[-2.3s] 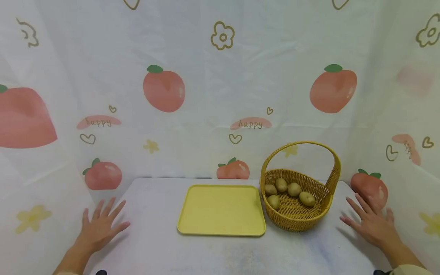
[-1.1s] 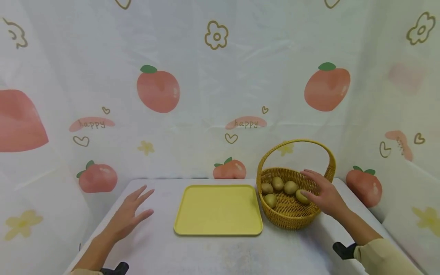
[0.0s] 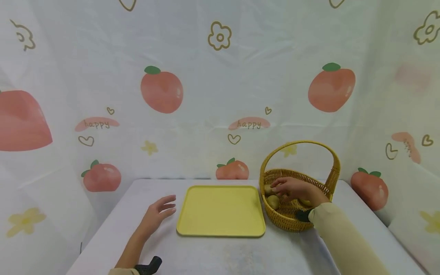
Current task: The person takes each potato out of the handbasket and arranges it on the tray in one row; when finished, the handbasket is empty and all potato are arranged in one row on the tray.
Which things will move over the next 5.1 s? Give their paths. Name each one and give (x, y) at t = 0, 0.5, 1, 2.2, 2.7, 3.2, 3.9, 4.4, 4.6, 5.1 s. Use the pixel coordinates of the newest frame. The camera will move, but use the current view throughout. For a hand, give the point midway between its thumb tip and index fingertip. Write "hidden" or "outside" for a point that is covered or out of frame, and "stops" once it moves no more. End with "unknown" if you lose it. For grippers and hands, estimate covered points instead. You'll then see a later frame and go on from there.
yellow-brown potato: (273, 202) (273, 202) (274, 204) (272, 192) (244, 202) (219, 212) (190, 211) (185, 217) stops
left hand: (173, 204) (176, 214) (177, 217) (178, 223) stops
right hand: (272, 189) (268, 199) (273, 208) (265, 194) (236, 206) (213, 216) (186, 215) (181, 219) (180, 220) (191, 216)

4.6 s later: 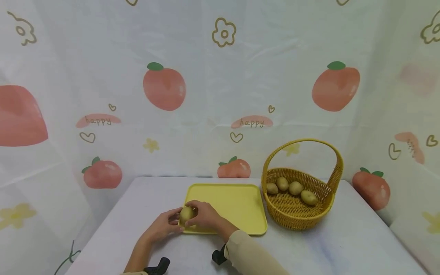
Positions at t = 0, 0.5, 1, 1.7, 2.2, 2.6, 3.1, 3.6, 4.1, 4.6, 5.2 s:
right hand: (182, 218) (193, 214) (224, 204) (273, 175) (271, 173) (265, 183) (266, 193) (267, 194) (272, 190) (275, 190) (264, 191)

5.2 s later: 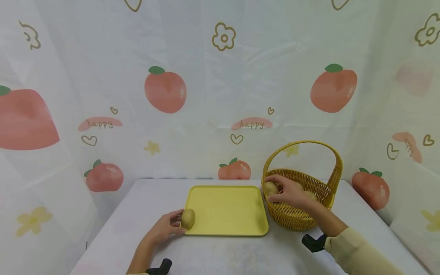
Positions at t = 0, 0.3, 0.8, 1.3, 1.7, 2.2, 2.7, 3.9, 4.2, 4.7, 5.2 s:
yellow-brown potato: (271, 189) (261, 189) (238, 200) (218, 212) (206, 220) (201, 218) stops
right hand: (265, 191) (254, 193) (233, 204) (213, 218) (201, 225) (195, 222) (196, 223) (219, 209) (237, 199) (263, 183) (274, 181)

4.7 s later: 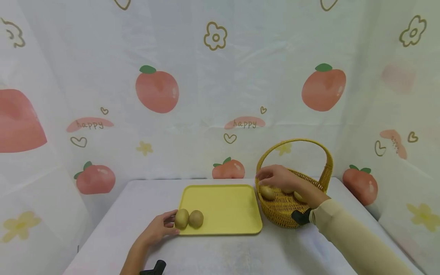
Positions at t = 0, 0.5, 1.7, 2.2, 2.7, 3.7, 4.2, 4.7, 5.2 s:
yellow-brown potato: (267, 192) (267, 192) (266, 193) (268, 196) (270, 194) (273, 184) (261, 194) (241, 209) (224, 216)
right hand: (257, 182) (267, 179) (263, 196) (264, 199) (265, 196) (267, 184) (254, 193) (234, 215) (221, 217)

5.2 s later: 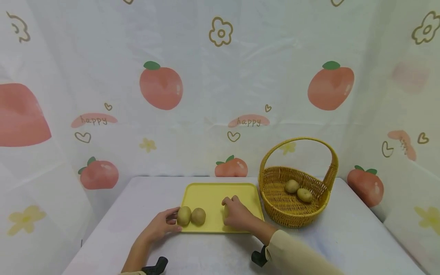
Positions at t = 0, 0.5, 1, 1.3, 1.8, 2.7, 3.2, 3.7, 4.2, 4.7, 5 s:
yellow-brown potato: (226, 214) (225, 213) (218, 215) (213, 216) stops
right hand: (223, 216) (222, 216) (214, 218) (207, 220) (206, 219) (223, 205) (258, 185) (276, 173) (284, 179) (280, 191) (280, 195)

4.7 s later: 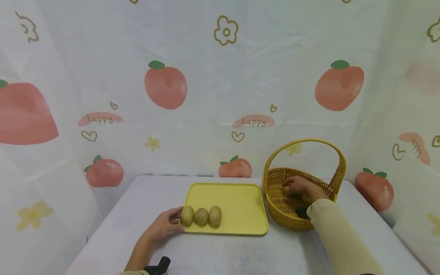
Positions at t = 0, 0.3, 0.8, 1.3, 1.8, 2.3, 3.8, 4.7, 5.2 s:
yellow-brown potato: (290, 190) (288, 192) (284, 186) (281, 188) (266, 199) (246, 213) (228, 217) stops
right hand: (284, 193) (284, 197) (278, 190) (275, 192) (261, 205) (240, 218) (222, 219) (238, 213) (274, 187)

